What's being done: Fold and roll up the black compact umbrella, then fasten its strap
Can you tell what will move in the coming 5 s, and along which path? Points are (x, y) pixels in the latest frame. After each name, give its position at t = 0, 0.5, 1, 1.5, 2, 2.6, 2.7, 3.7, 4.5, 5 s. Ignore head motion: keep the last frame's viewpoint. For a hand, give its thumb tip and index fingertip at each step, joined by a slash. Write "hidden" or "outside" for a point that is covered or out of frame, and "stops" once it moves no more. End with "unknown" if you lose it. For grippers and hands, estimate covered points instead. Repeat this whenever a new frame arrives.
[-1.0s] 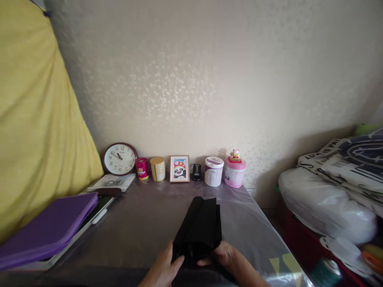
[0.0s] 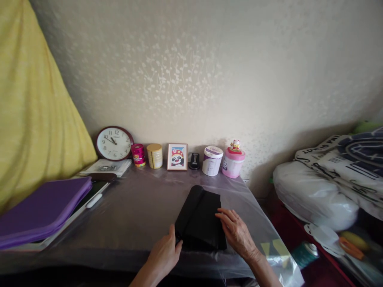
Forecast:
black compact umbrella: (199, 218) (197, 219) (192, 220) (192, 223) (193, 223) (193, 219) (193, 218) (195, 222) (197, 219) (197, 218)
left hand: (179, 238)/(173, 225) (179, 237)/(174, 226) (179, 242)/(175, 225) (178, 242)/(174, 221) (179, 246)/(185, 221) (179, 246)/(184, 222) (178, 246)/(184, 222) (179, 244)/(179, 223) stops
right hand: (225, 222)/(215, 216) (216, 214)/(208, 211) (185, 194)/(180, 193) (180, 201)/(177, 202) (181, 201)/(178, 200) (194, 209)/(189, 201) (195, 203)/(191, 195) (191, 191)/(189, 194) (227, 229)/(218, 222) (225, 227)/(215, 221)

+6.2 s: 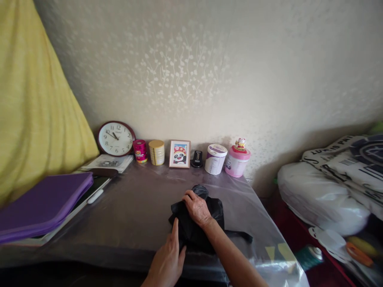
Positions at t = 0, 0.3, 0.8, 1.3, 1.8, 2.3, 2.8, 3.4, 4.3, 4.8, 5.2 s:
black compact umbrella: (194, 223) (196, 224) (196, 212) (196, 220) (197, 222) (198, 218) (198, 218) (198, 219) (196, 218) (193, 219) (193, 220)
left hand: (180, 245)/(177, 220) (180, 248)/(187, 222) (177, 246)/(184, 224) (177, 245)/(181, 224) (176, 245)/(180, 224) (180, 243)/(179, 223) (179, 243)/(179, 224) (179, 244)/(179, 224) (178, 244)/(178, 223) (178, 244)/(178, 223) (178, 245)/(178, 219)
right hand: (186, 200)/(183, 200) (186, 200)/(182, 200) (190, 222)/(184, 217) (196, 191)/(192, 188) (183, 210)/(181, 212) (223, 199)/(220, 197) (224, 209)/(222, 211) (222, 215)/(221, 218) (210, 201)/(210, 200) (194, 192)/(199, 188) (189, 193)/(196, 187)

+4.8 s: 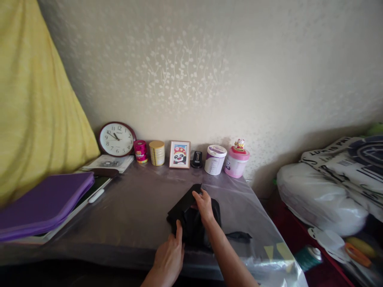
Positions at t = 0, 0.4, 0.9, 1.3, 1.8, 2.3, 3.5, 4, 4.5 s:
black compact umbrella: (193, 218) (192, 219) (195, 214) (191, 217) (192, 218) (195, 209) (217, 222) (196, 215) (193, 215)
left hand: (177, 242)/(178, 222) (178, 243)/(177, 218) (177, 244)/(183, 221) (178, 242)/(179, 220) (178, 243)/(178, 220) (178, 242)/(179, 227) (185, 249)/(184, 224) (178, 235)/(175, 226) (178, 236)/(168, 219)
right hand: (194, 191)/(198, 187) (188, 193)/(195, 187) (185, 206)/(180, 205) (188, 208)/(184, 201) (195, 190)/(193, 183) (176, 217)/(170, 220) unknown

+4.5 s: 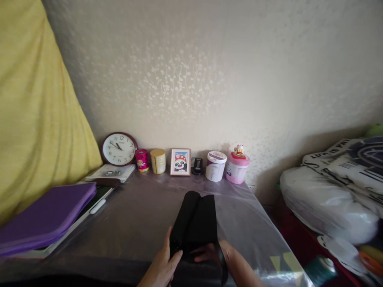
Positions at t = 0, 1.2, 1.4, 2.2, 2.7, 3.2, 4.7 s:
black compact umbrella: (195, 224) (197, 224) (194, 226) (191, 225) (191, 219) (188, 220) (191, 220)
left hand: (180, 247)/(169, 229) (180, 249)/(172, 228) (180, 250)/(173, 229) (179, 258)/(176, 227) (175, 259)/(181, 231) (175, 260)/(175, 231) (177, 254)/(173, 231)

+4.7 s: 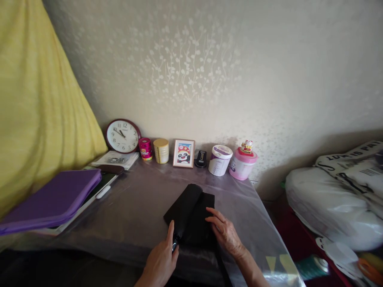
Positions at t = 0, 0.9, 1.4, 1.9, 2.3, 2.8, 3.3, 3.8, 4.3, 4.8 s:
right hand: (214, 223)/(206, 221) (179, 202)/(175, 201) (177, 202)/(173, 201) (179, 219)/(173, 215) (182, 198)/(178, 198) (195, 184)/(193, 184) (220, 211)/(215, 207) (220, 228)/(208, 221) (211, 218)/(201, 213) (207, 212)/(198, 208)

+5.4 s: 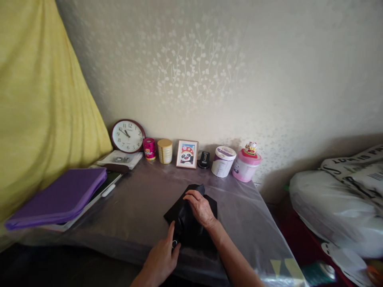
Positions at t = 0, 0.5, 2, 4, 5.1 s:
left hand: (177, 242)/(174, 222) (177, 243)/(172, 225) (178, 241)/(173, 221) (178, 240)/(173, 222) (177, 239)/(168, 216)
right hand: (190, 201)/(183, 199) (177, 204)/(175, 203) (189, 190)/(185, 192) (207, 209)/(208, 206) (182, 199)/(183, 194)

